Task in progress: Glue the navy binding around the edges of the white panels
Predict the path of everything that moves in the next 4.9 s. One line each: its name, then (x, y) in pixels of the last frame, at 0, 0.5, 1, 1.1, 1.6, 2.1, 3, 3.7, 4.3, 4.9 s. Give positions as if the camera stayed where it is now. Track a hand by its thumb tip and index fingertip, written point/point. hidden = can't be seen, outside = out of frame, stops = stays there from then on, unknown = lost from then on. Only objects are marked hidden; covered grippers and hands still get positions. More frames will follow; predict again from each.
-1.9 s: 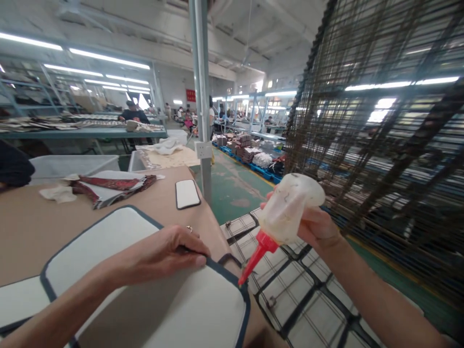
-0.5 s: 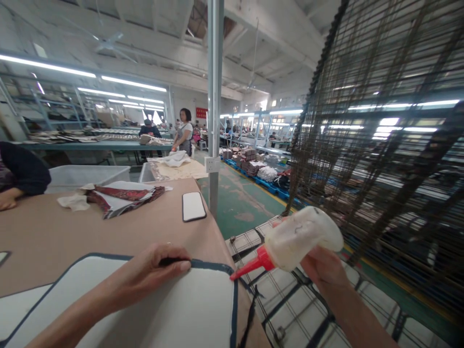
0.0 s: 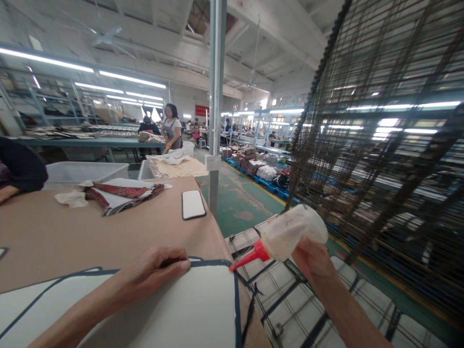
glue bottle with red nozzle: (287, 235) (287, 241) (289, 247) (289, 248) (289, 252) (289, 251) (281, 238) (269, 227) (266, 228) (261, 216)
long white panel with navy binding: (163, 314) (165, 317) (157, 326) (157, 325) (150, 325) (146, 314) (170, 284) (167, 290) (160, 299) (161, 299)
left hand: (191, 262)/(175, 279) (187, 258)/(173, 274) (185, 256)/(171, 271) (186, 255)/(172, 271) (185, 249)/(171, 264) (177, 244)/(169, 256) (176, 243)/(176, 253) (165, 252)/(170, 259) (162, 257)/(164, 267) (160, 262)/(159, 275)
right hand: (299, 235)/(298, 223) (300, 239)/(294, 216) (299, 245)/(294, 218) (300, 247)/(294, 217) (296, 249)/(287, 221) (297, 249)/(285, 223) (289, 239)/(295, 225) (278, 226)/(281, 216) (275, 229)/(279, 215) (269, 214)/(267, 203)

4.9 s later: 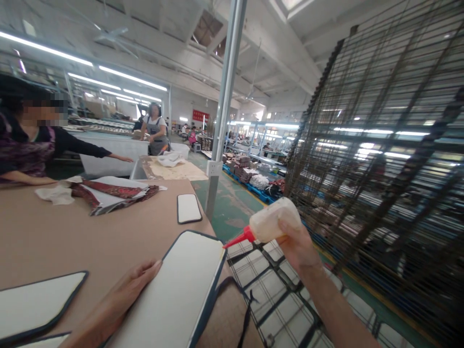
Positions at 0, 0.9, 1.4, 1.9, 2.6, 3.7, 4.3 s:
glue bottle with red nozzle: (271, 221) (271, 206) (280, 212) (281, 216) (279, 233) (282, 241) (277, 260)
long white panel with navy binding: (168, 302) (182, 290) (189, 284) (189, 283) (186, 284) (186, 279) (181, 279)
left hand: (169, 264)/(165, 277) (182, 251)/(179, 260) (187, 247)/(187, 254) (187, 246)/(189, 254) (186, 243)/(186, 248) (192, 226)/(191, 233) (188, 223)/(187, 230)
right hand: (280, 219)/(276, 210) (278, 202)/(276, 197) (288, 209)/(287, 201) (289, 216)/(290, 209) (289, 233)/(290, 217) (291, 241)/(289, 229) (284, 262)/(284, 238)

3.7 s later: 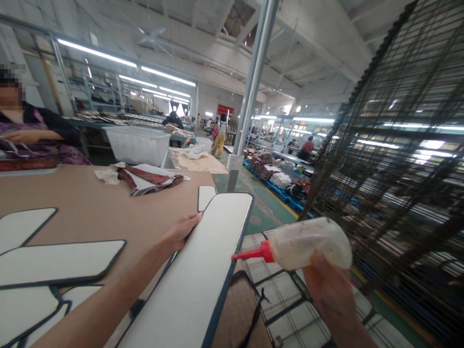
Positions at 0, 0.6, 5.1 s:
glue bottle with red nozzle: (303, 246) (296, 264) hidden
long white panel with navy binding: (202, 263) (197, 262) (235, 281)
left hand: (210, 215)/(208, 222) (207, 212)/(205, 218) (251, 255)/(252, 237)
right hand: (315, 247)/(314, 234) (304, 268)/(306, 242) unknown

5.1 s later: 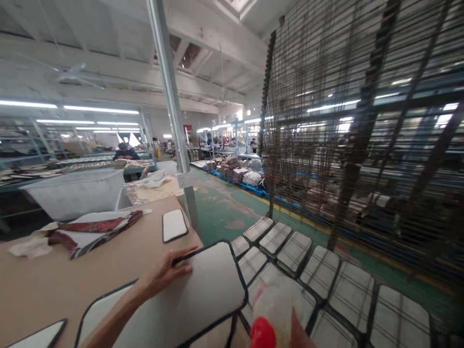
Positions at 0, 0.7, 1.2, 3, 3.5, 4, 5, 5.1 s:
glue bottle with red nozzle: hidden (235, 237) (232, 235) hidden (250, 261) (239, 261) (231, 255) (229, 256)
long white panel with navy binding: (181, 300) (105, 325) hidden outside (75, 341) (97, 331) (120, 319) (120, 318)
left hand: (193, 267)/(199, 248) (132, 285)/(157, 264) unknown

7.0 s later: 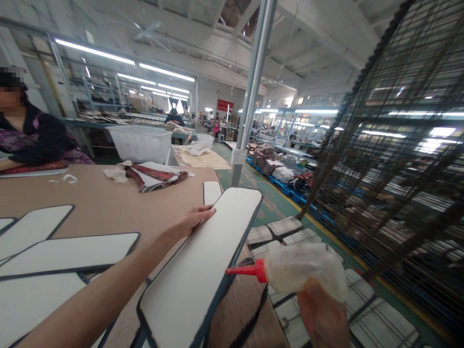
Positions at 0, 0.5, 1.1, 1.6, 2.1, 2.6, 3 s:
glue bottle with red nozzle: (299, 269) (291, 278) (299, 279) (281, 274) (286, 266) (278, 267) (290, 270)
long white panel with navy binding: (205, 256) (207, 252) (206, 240) stops
left hand: (221, 212)/(222, 209) (221, 206)/(219, 204) (215, 199)/(214, 199) (214, 200)/(211, 200) (215, 200)/(212, 199) (214, 199)/(212, 200) (208, 199)/(211, 199)
right hand: (306, 274)/(312, 251) (299, 281)/(307, 257) (303, 282)/(302, 255) (288, 276)/(291, 254) (294, 269)/(301, 246) (285, 266)/(290, 249) (296, 274)/(303, 249)

